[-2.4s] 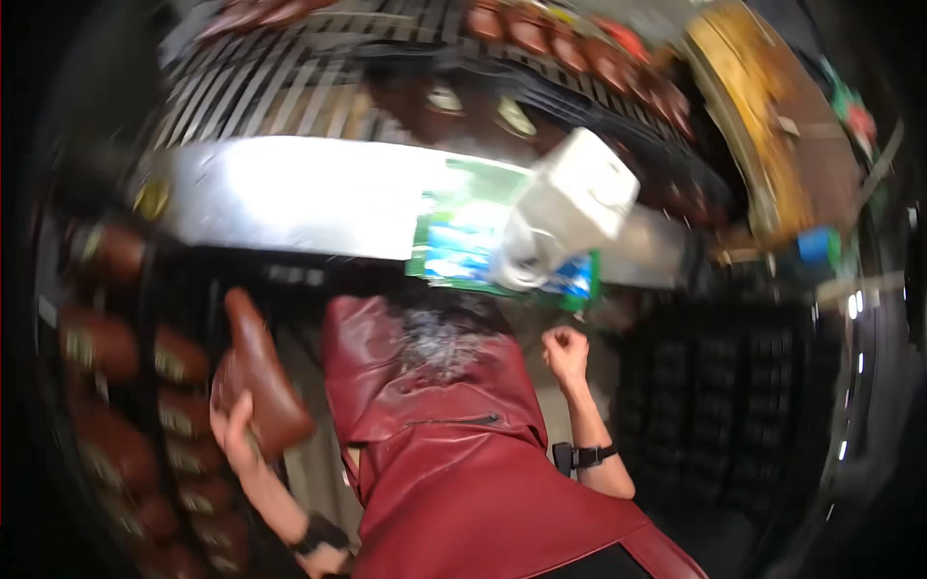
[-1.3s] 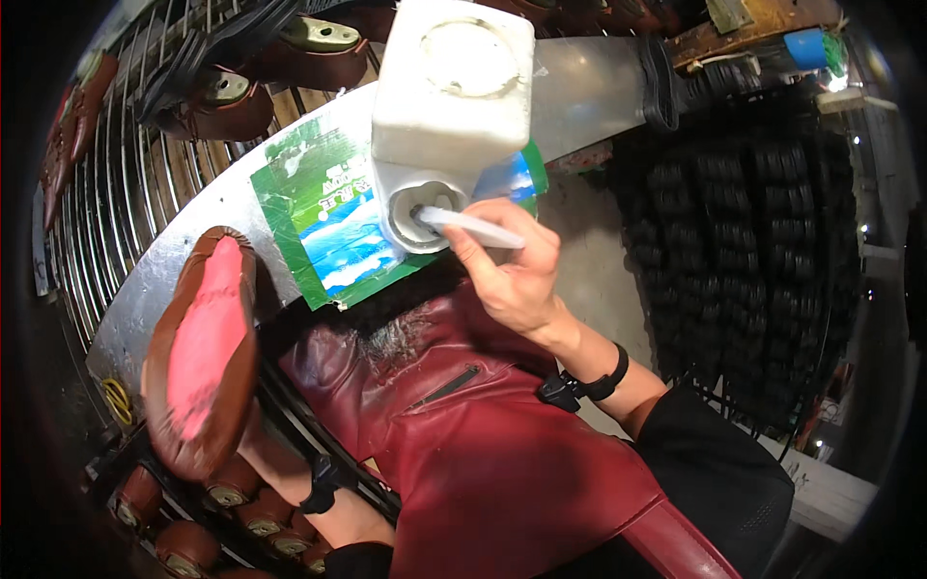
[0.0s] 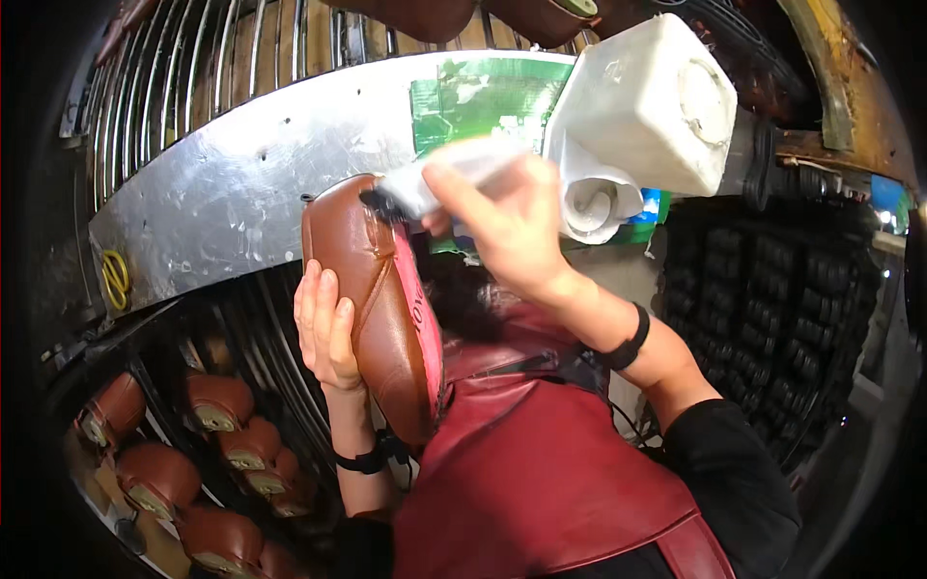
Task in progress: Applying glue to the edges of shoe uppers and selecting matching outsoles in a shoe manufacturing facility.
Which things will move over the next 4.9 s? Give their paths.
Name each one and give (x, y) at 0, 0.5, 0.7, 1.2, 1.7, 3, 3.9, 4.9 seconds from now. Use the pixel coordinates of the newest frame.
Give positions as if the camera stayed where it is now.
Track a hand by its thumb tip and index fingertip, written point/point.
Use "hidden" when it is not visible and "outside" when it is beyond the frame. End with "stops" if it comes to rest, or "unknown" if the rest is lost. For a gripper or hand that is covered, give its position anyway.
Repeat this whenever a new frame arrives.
white glue brush with black bristles: (435, 179) (470, 264) (491, 325) (526, 317) (615, 415) (628, 205) (600, 411) (577, 217)
brown leather shoe upper: (374, 304) (382, 310) (386, 319) (399, 316) (393, 278) (456, 315) (413, 320) (315, 168)
left hand: (356, 303)/(341, 299) (356, 296)/(346, 286) (358, 298)/(342, 283) (374, 289)/(349, 259) (347, 249)/(331, 185) (398, 363)/(366, 276) (330, 319)/(353, 270) (238, 154)/(243, 124)
right hand: (430, 168)/(426, 172) (470, 265)/(461, 260) (483, 340)/(470, 333) (532, 325)/(512, 317) (591, 438)/(583, 416) (660, 186)/(632, 192) (584, 424)/(584, 409) (606, 209)/(588, 222)

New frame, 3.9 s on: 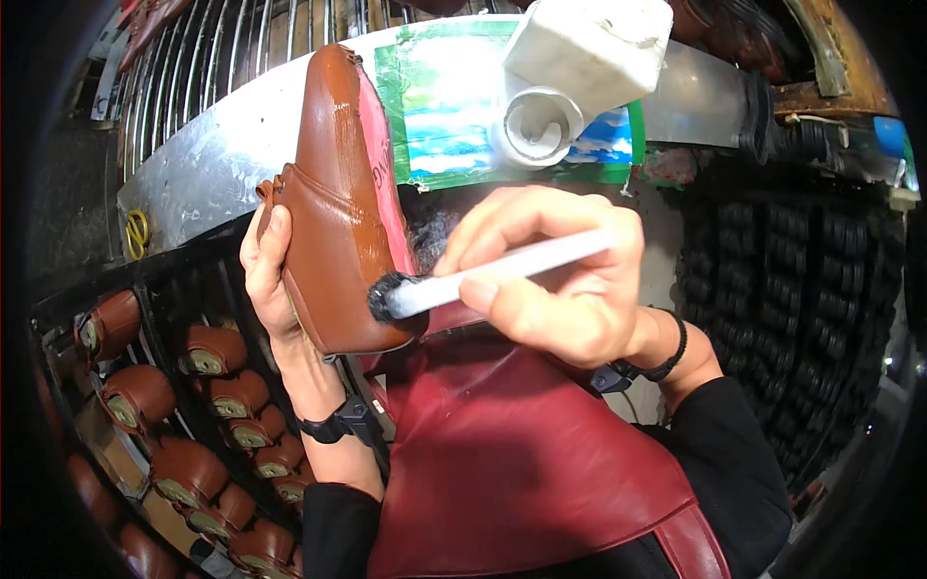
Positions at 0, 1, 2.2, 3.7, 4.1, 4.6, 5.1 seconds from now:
white glue brush with black bristles: (490, 275) (476, 108) (598, 154) (420, 210) (474, 316) (460, 261) (475, 104)
brown leather shoe upper: (345, 217) (282, 102) outside stops
brown leather shoe upper: (214, 352) (214, 352) (233, 329) (337, 226) (344, 232) (336, 196) (284, 100)
left hand: (279, 213)/(305, 181) (231, 100)/(239, 85) (219, 326)/(211, 331) (343, 227)/(315, 207) (348, 216)/(314, 185) (330, 181)/(293, 122) (300, 162)/(259, 105)
right hand: (466, 285)/(471, 272) (504, 97)/(492, 114) (593, 147)/(597, 135) (405, 214)/(404, 208) (458, 325)/(440, 299) (444, 290)/(421, 241) (472, 102)/(470, 93)

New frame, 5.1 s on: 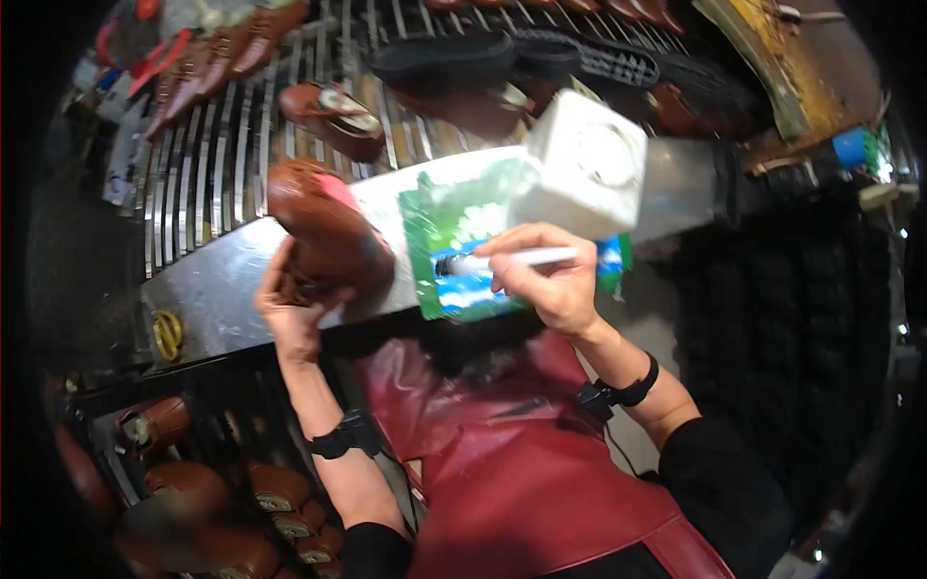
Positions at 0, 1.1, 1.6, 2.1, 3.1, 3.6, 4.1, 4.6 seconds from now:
white glue brush with black bristles: (504, 261) (531, 350) (535, 397) (527, 314) (547, 249) (530, 285) (572, 274) (542, 293)
brown leather shoe upper: (330, 239) (423, 351) (403, 340) (357, 326) (321, 127) stops
brown leather shoe upper: (154, 426) (154, 426) (154, 426) (154, 426) (154, 426) (165, 417) (245, 452) (388, 371)
left hand: (347, 294)/(301, 235) (385, 372)/(395, 323) (355, 340)/(365, 312) (325, 322)/(351, 297) (300, 184)/(264, 180) (119, 395)/(125, 421) (241, 497)/(230, 464) (374, 354)/(340, 344)
right hand: (503, 260)/(499, 250) (534, 348)/(526, 350) (529, 414)/(525, 396) (521, 323)/(489, 307) (568, 231)/(551, 243) (559, 261)/(547, 273) (562, 273)/(566, 262) (560, 269)/(546, 281)

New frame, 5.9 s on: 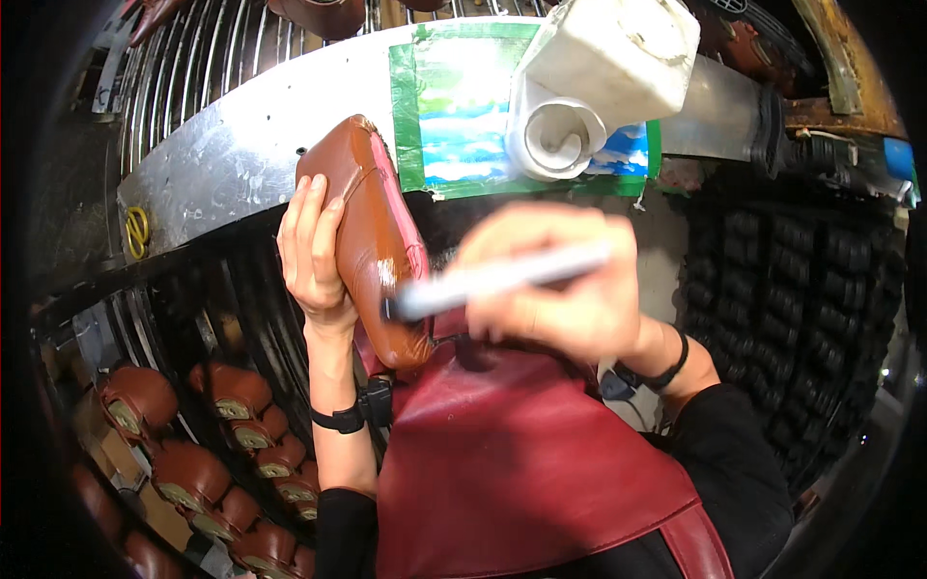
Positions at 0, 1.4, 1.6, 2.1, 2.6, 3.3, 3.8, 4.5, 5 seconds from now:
white glue brush with black bristles: (495, 279) (584, 156) (582, 147) (500, 240) (511, 309) (491, 84) (537, 118) (553, 160) (606, 157)
brown leather shoe upper: (365, 240) (362, 192) (401, 232) (380, 219) (352, 210) (339, 183) (268, 27) outside outside
brown leather shoe upper: (138, 402) (138, 402) (138, 402) (138, 402) (138, 402) (138, 402) (138, 402) (138, 402) (160, 384)
left hand: (366, 227)/(334, 198) (319, 239)/(305, 175) (356, 274)/(342, 208) (321, 240)/(341, 192) (287, 200)/(319, 168) (268, 190)/(290, 152) outside/(243, 10) (140, 384)/(134, 405) (190, 287)/(179, 242)
right hand: (472, 310)/(465, 291) (581, 143)/(577, 145) (608, 125)/(584, 143) (499, 247)/(493, 241) (496, 328)/(491, 297) (465, 77)/(454, 93) (564, 98)/(545, 113) (576, 133)/(554, 137) (598, 153)/(601, 143)

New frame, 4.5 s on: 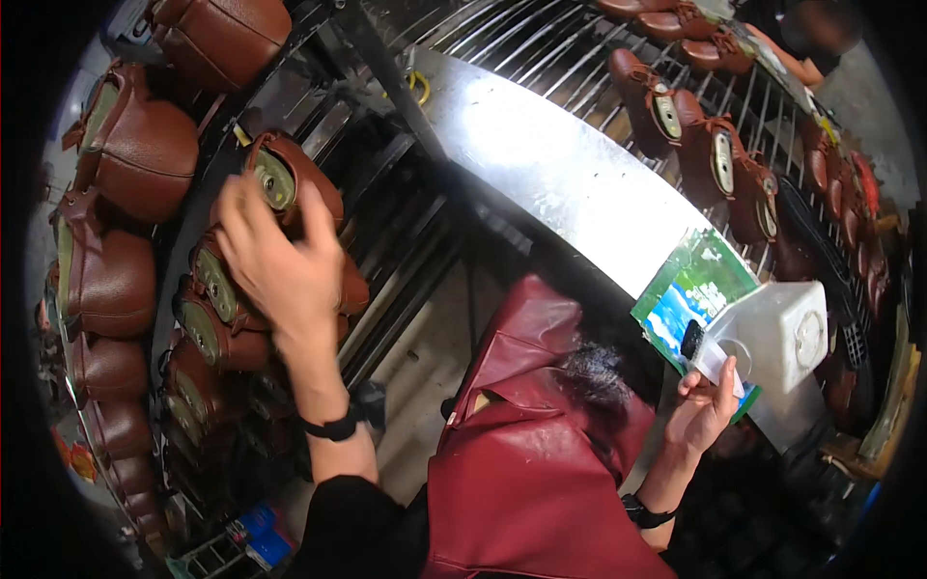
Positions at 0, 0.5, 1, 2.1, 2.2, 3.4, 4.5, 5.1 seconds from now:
white glue brush with black bristles: (713, 360) (732, 379) (716, 367) (632, 448) (645, 445) (720, 328) (683, 392) (685, 439)
brown leather shoe upper: (294, 184) (518, 278) (619, 314) (602, 314) (603, 317) (624, 191) (646, 327) (634, 312)
left hand: (299, 192)/(262, 193) (545, 237)/(566, 204) (603, 293)/(615, 260) (598, 300)/(607, 268) (600, 301)/(610, 268) (589, 232)/(599, 166) (600, 293)/(608, 270) (588, 252)/(609, 260)
right hand: (735, 356)/(722, 349) (731, 374)/(735, 369) (733, 365)/(721, 362) (622, 456)/(635, 430) (630, 454)/(644, 427) (713, 324)/(717, 315) (685, 391)/(675, 388) (667, 441)/(684, 420)

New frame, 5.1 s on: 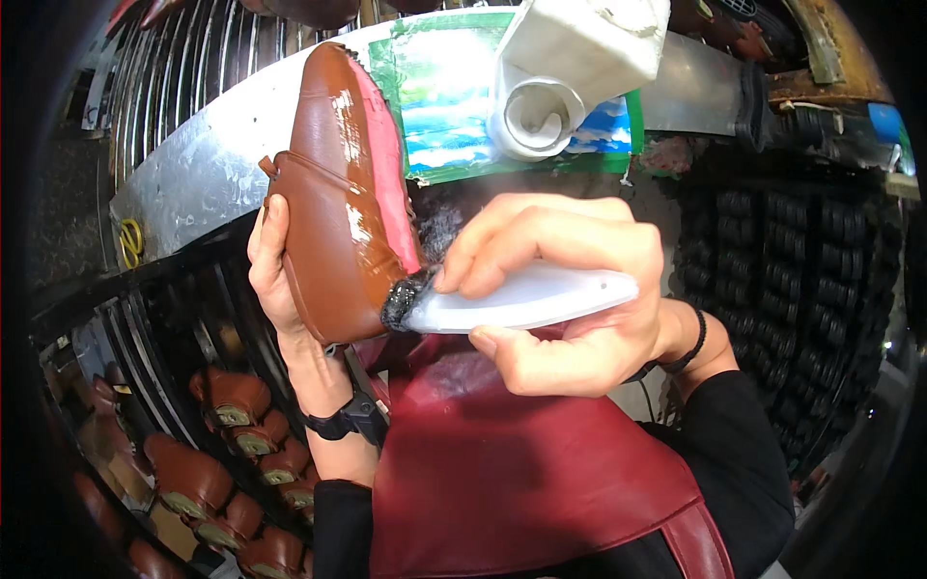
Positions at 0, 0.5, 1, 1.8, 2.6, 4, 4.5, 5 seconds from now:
white glue brush with black bristles: (510, 300) (448, 40) (498, 94) (545, 117) (554, 128) (454, 221) (464, 247) (536, 110)
brown leather shoe upper: (343, 206) (331, 164) (221, 32) (264, 8) stops
brown leather shoe upper: (233, 397) (233, 397) (236, 393) (240, 389) (328, 237) (351, 224) (330, 183) (279, 92)
left hand: (275, 200)/(312, 174) (277, 190)/(311, 159) (210, 20)/(194, 32) (224, 376)/(215, 403) (278, 261)/(265, 225) (355, 220)/(318, 182) (330, 183)/(294, 116) (277, 170)/(244, 119)
right hand: (487, 322)/(474, 283) (434, 40)/(430, 30) (524, 69)/(508, 96) (579, 94)/(556, 104) (579, 109)/(556, 120) (449, 249)/(446, 241) (458, 290)/(422, 230) (525, 106)/(524, 96)

